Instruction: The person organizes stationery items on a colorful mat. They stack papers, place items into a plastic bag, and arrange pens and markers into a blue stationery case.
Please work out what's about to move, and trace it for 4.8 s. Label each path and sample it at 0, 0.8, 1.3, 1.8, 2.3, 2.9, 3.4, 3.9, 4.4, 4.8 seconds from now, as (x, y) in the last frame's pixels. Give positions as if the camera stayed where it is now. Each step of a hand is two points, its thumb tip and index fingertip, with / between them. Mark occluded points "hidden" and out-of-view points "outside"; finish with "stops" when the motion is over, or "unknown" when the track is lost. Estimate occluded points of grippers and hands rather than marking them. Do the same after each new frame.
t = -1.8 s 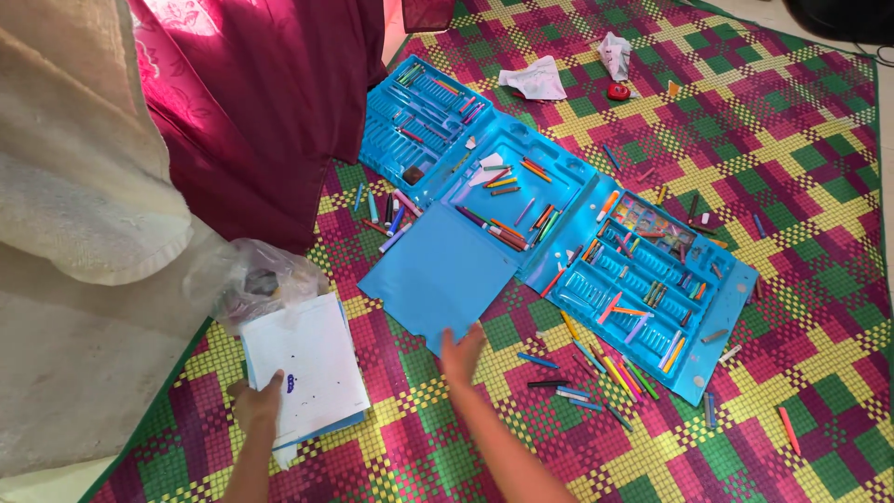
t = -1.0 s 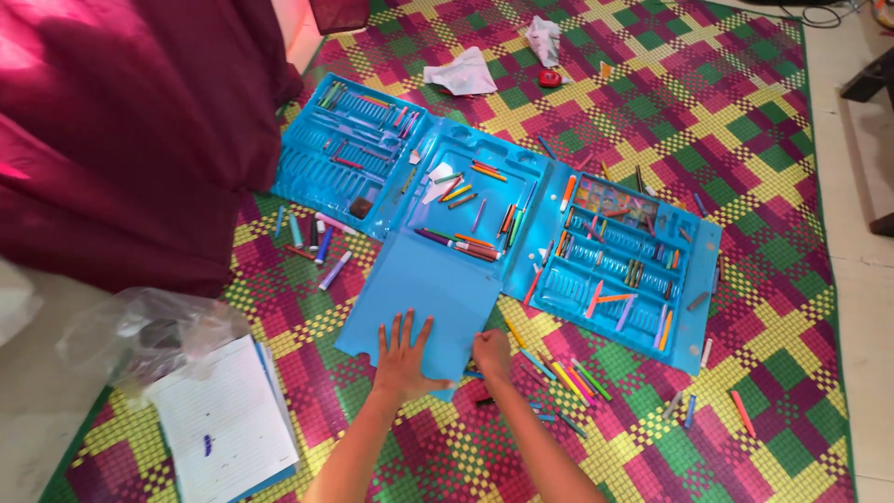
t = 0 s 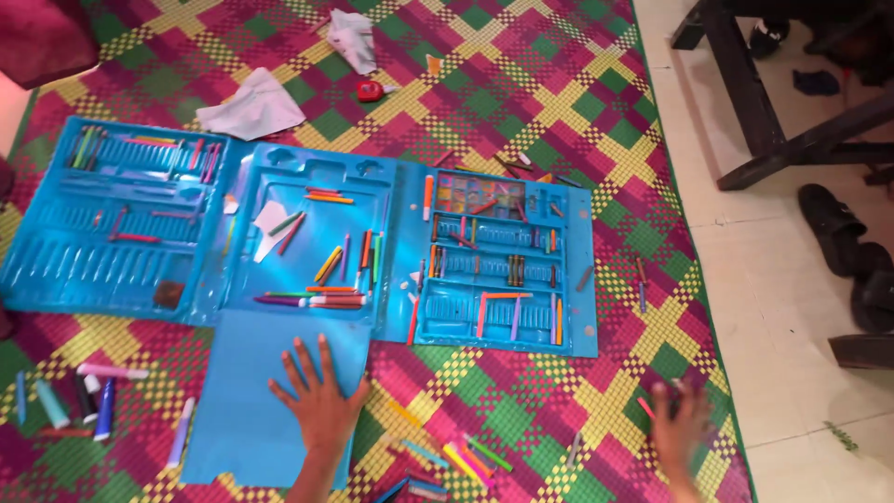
blue stationery case: (316, 240) (316, 240) (316, 240) (316, 240) (316, 240) (316, 240) (344, 249) (360, 265) stops
torn white paper scrap: (271, 228) (271, 228) (271, 228) (271, 228) (271, 228) (271, 228) (271, 228) (271, 228) (309, 252) (286, 276)
tiny white paper scrap: (230, 204) (230, 204) (230, 204) (230, 204) (230, 204) (230, 204) (230, 204) (230, 204) (247, 252) (260, 293)
coral red marker: (648, 409) (466, 390) stops
left hand: (367, 380)/(319, 338) (372, 384)/(319, 335) (365, 396)/(315, 338) (352, 407)/(316, 347) (346, 428)/(307, 384) (257, 399)/(218, 380) (271, 404)/(238, 387) (247, 333)/(236, 313) (274, 240)/(273, 229) (273, 296)/(265, 282)
right hand: (655, 392)/(682, 381) (416, 329)/(426, 301) (379, 354)/(402, 316) (394, 382)/(418, 343) (406, 456)/(409, 421) (403, 406)/(403, 378) (392, 362)/(407, 360) (376, 307)/(390, 293) (311, 265)/(318, 252) (268, 286)/(271, 279)

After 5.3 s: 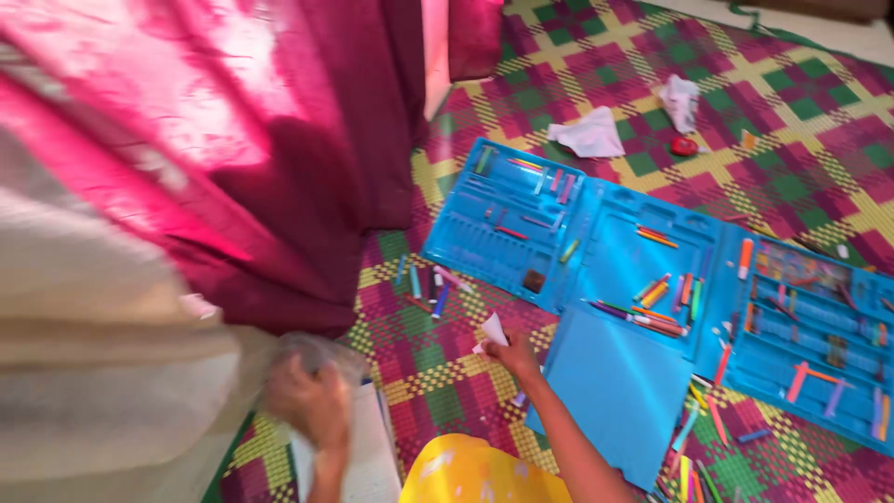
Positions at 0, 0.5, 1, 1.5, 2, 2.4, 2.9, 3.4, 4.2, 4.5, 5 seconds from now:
clear plastic bag: (319, 366) (372, 352) (460, 310) (443, 304) (360, 326) (372, 314) (325, 280) (335, 278) (347, 281) stops
torn white paper scrap: (493, 331) (481, 318) (440, 305) (434, 313) (396, 309) (366, 306) hidden hidden hidden hidden hidden
pink marker: (450, 277) (450, 277) (450, 277) (450, 277) (450, 277) (450, 277) (450, 277) (450, 277) (437, 275) (469, 263) (471, 278)
left hand: (330, 366)/(300, 351) (410, 299)/(399, 305) (425, 293)/(434, 299) (385, 280)/(398, 285) (339, 327)/(301, 285) (473, 349)/(472, 320) (371, 294)/(335, 276) (381, 292)/(355, 272) (383, 300)/(370, 310) (400, 302)/(393, 294) (464, 298)/(466, 297)
right hand: (484, 341)/(485, 332) (473, 335)/(474, 327) (433, 315)/(440, 291) (439, 343)/(446, 288) (398, 352)/(389, 332) (495, 336)/(494, 319) (514, 310)/(514, 284) (527, 301)/(522, 291) (447, 287)/(452, 278) (480, 257)/(478, 257) (479, 282)/(488, 265)

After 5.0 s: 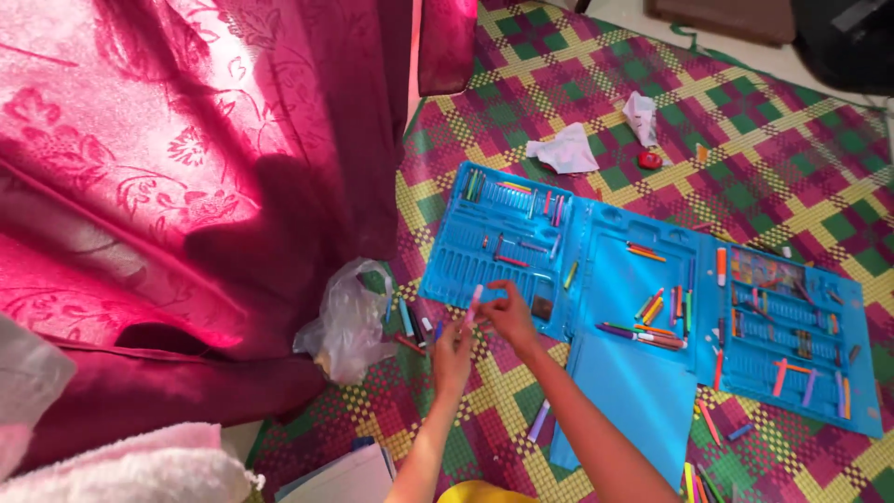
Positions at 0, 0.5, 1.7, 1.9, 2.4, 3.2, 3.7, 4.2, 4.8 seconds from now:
pink marker: (474, 303) (443, 271) (428, 271) stops
dark blue marker: (439, 331) (439, 331) (432, 332) (436, 334) (439, 337) (444, 326) (453, 322) (462, 318) (472, 312)
black marker: (416, 326) (416, 326) (416, 326) (416, 326) (421, 325) (428, 324) (434, 321) (441, 313) hidden
left hand: (468, 326)/(467, 324) (438, 294)/(430, 293) (401, 318)/(396, 316) (401, 315)/(395, 313) (424, 321)/(421, 332) (432, 309)/(433, 318) (444, 307)/(445, 318) (452, 309)/(454, 319) (462, 303)/(465, 313)
right hand: (481, 307)/(487, 288) (438, 277)/(452, 258) (423, 336)/(440, 330) (429, 328)/(443, 329) (438, 342)/(442, 334) (443, 332)/(449, 331) (450, 326)/(454, 300) (454, 322)/(453, 301) (459, 313)/(459, 300)

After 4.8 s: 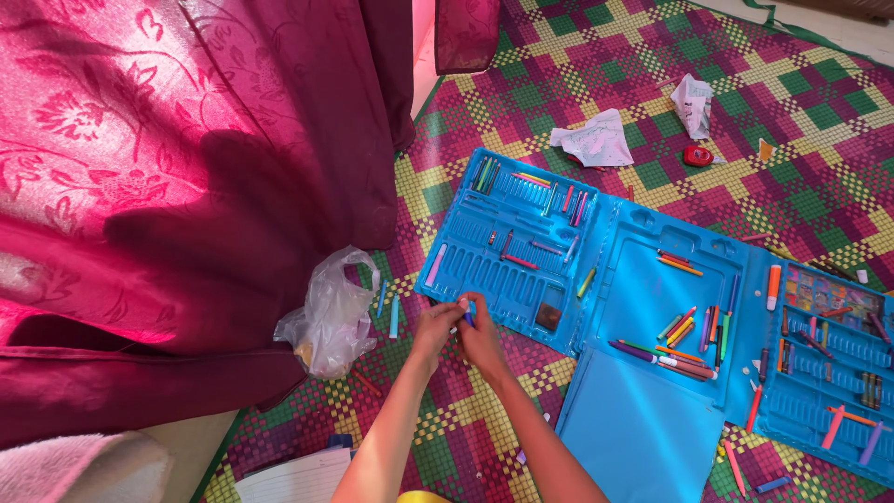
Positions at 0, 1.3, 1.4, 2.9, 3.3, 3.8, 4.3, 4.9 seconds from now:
dark blue marker: (468, 316) (453, 260) (451, 260) hidden (445, 278) stops
left hand: (463, 304)/(466, 315) (442, 264)/(446, 260) (445, 274)/(445, 264) (462, 263)/(449, 257) (389, 347)/(382, 339) (395, 339)/(379, 321) (403, 329)/(390, 328) (362, 335)/(357, 322)
right hand: (457, 315)/(459, 300) (447, 267)/(459, 267) (445, 269)/(464, 257) (520, 258)/(532, 253) (491, 302)/(499, 295) (463, 314)/(471, 306) (460, 329)/(463, 324) (536, 409)/(556, 389)

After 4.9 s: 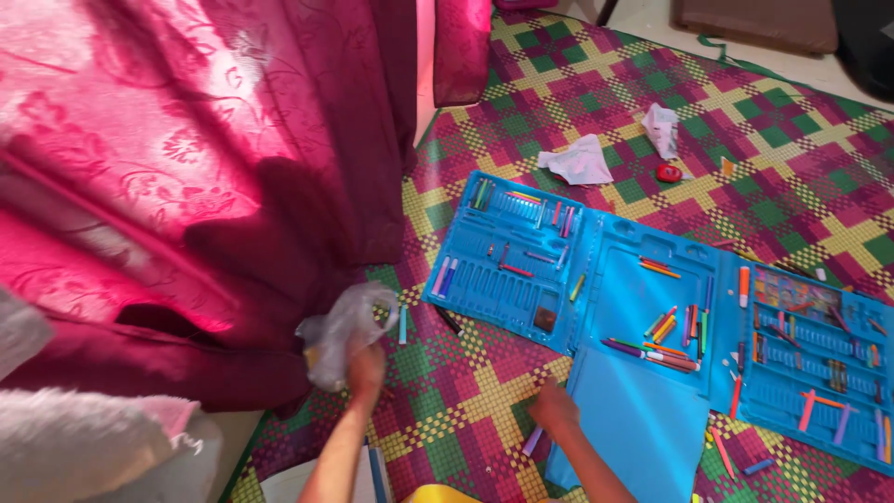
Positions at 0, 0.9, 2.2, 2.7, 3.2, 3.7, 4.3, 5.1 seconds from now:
blue stationery case: (655, 305) (655, 305) (655, 305) (655, 305) (655, 305) (656, 312) (676, 330) (682, 328)
lavender marker: (534, 439) (457, 262) (461, 273) (484, 346) stops
left hand: (372, 338)/(367, 327) (454, 294)/(448, 283) (451, 289)/(454, 280) (474, 334)/(473, 303) (474, 346)/(475, 303) (483, 359)/(481, 336) (477, 372)/(459, 335) (451, 318)/(434, 296)
right hand: (533, 403)/(550, 384) (457, 278)/(465, 261) (459, 295)/(466, 271) (556, 393)/(553, 385) (522, 334)/(526, 317) (534, 352)/(538, 351) (563, 376)/(561, 373) (514, 315)/(515, 318)

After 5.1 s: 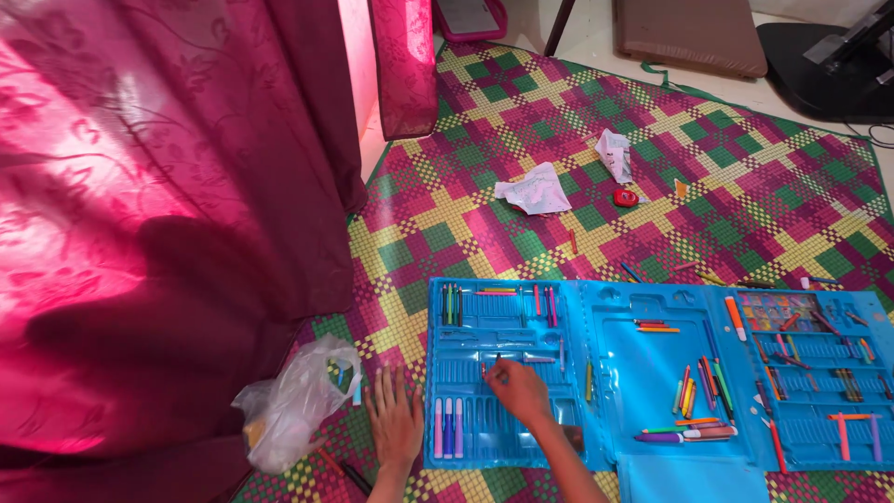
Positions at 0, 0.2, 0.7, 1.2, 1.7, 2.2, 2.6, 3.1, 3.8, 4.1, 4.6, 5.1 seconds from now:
pink colored pencil: (499, 289) (499, 289) (480, 299) (464, 307) (463, 292) (463, 290) (467, 298) stops
teal colored pencil: (522, 307) (522, 307) (522, 307) (522, 307) (522, 307) (522, 307) (522, 307) (528, 286) (477, 277) (473, 277) (473, 284) hidden
right hand: (489, 378)/(491, 380) (498, 339)/(500, 339) (485, 288)/(485, 287) (467, 284)/(472, 288) (462, 304)/(465, 293) (462, 306)/(462, 298) (517, 301)/(525, 301) (521, 310)/(529, 318) (463, 309)/(475, 288) (468, 311)/(474, 279) (474, 317)/(480, 288) (477, 308)/(477, 285)

